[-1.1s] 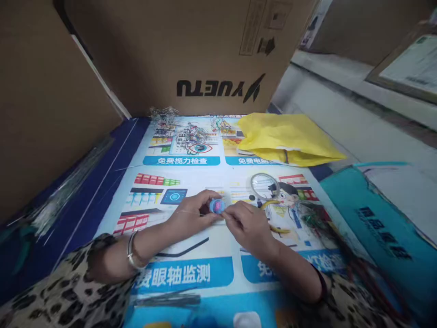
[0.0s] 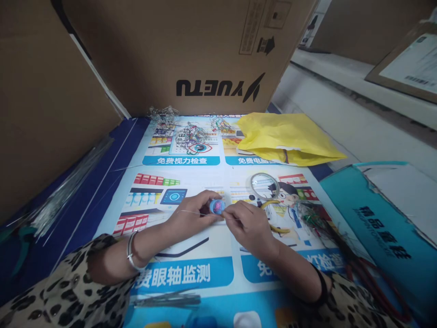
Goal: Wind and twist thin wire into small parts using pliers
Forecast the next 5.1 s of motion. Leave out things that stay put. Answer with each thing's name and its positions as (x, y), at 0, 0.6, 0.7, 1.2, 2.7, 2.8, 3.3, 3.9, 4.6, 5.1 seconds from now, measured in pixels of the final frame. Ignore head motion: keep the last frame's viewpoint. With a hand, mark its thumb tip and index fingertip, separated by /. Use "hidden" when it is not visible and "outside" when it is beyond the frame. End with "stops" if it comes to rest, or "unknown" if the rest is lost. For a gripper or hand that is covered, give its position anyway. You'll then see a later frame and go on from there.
thin metal wire: (223, 212) (222, 213) (222, 213) (221, 212) (228, 204) (226, 205) (220, 211) (217, 215) (219, 210) (223, 216)
left hand: (218, 216)/(220, 199) (220, 216)/(221, 198) (220, 216)/(221, 199) (219, 216)/(221, 199) (219, 217)/(221, 199) (221, 217)/(225, 205) (216, 212)/(222, 213) (210, 199)/(210, 203) (218, 210)/(221, 204) (225, 227)/(224, 217)
right hand: (226, 214)/(226, 217) (227, 213)/(226, 217) (226, 213)/(225, 217) (225, 212)/(223, 215) (232, 200)/(234, 212) (230, 202)/(231, 213) (223, 209)/(225, 218) (220, 223)/(221, 227) (224, 214)/(219, 214) (229, 215)/(229, 221)

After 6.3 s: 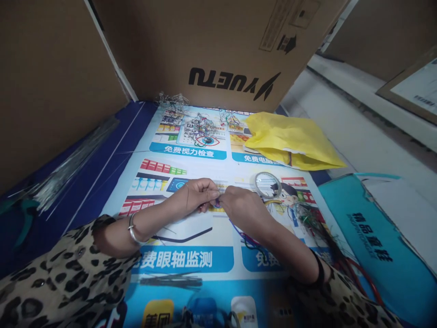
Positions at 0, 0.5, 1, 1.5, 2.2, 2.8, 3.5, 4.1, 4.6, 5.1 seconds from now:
thin metal wire: (218, 192) (211, 188) (204, 185) (206, 186) (222, 193) (236, 199) (234, 206) stops
left hand: (220, 193)/(216, 198) (215, 182)/(210, 190) (214, 180)/(209, 187) (211, 179)/(208, 187) (220, 191)/(216, 199) (219, 212)/(224, 193) (222, 207)/(227, 196) (223, 208)/(225, 198) stops
right hand: (224, 201)/(224, 206) (222, 200)/(221, 204) (216, 201)/(222, 199) (207, 207)/(209, 190) (223, 196)/(222, 202) (238, 201)/(242, 210) (239, 206)/(246, 214) stops

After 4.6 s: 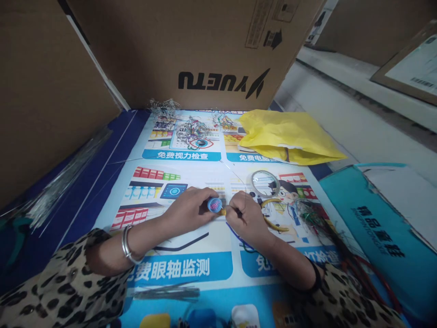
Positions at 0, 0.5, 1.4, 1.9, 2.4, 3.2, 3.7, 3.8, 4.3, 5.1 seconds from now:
thin metal wire: (227, 209) (227, 209) (231, 200) (242, 194) (235, 195) (229, 204) (228, 205) (228, 205) (227, 206) (228, 201)
right hand: (233, 209)/(239, 216) (233, 208)/(239, 216) (234, 197)/(236, 208) (246, 190)/(244, 206) (235, 194)/(242, 208) (232, 202)/(236, 213) (230, 203)/(234, 214) (229, 203)/(234, 213) (229, 204)/(235, 215) (232, 200)/(236, 212)

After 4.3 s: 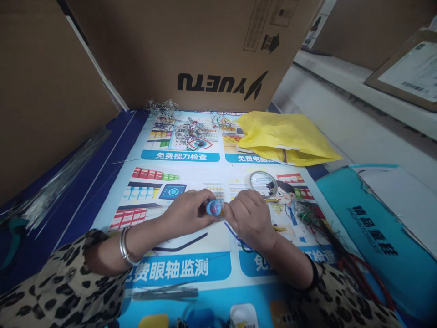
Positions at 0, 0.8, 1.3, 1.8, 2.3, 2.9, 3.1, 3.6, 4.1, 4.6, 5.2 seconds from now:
thin metal wire: (225, 206) (227, 201) (226, 200) (226, 200) (226, 201) (225, 202) (225, 202) (224, 201) (226, 198) (239, 189) (235, 192)
right hand: (227, 205)/(233, 215) (230, 200)/(235, 212) (230, 199)/(234, 210) (231, 199)/(234, 212) (230, 199)/(233, 211) (228, 200)/(232, 211) (229, 199)/(233, 212) (228, 199)/(232, 212) (228, 198)/(235, 210) (241, 187)/(241, 200) (236, 189)/(232, 205)

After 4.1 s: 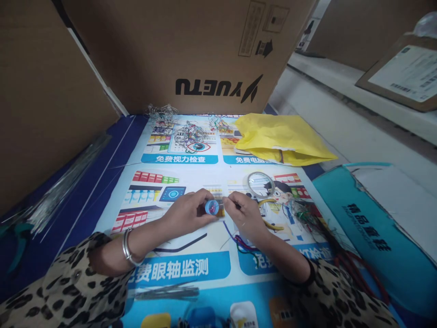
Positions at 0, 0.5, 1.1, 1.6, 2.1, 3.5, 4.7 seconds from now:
small blue thread spool: (212, 208) (211, 206) (210, 205) (210, 205) (211, 206) (211, 206) (215, 198)
thin metal wire: (224, 200) (236, 190) (233, 193) (237, 192) (223, 207) (222, 205) (229, 198)
left hand: (215, 217)/(212, 204) (213, 214)/(211, 202) (212, 214)/(210, 202) (212, 214)/(210, 201) (214, 214)/(211, 201) (214, 215)/(211, 201) (216, 206)/(214, 194)
right hand: (226, 199)/(233, 210) (238, 188)/(239, 201) (234, 190)/(230, 206) (239, 190)/(231, 203) (226, 208)/(228, 214) (225, 207)/(227, 214) (230, 195)/(234, 206)

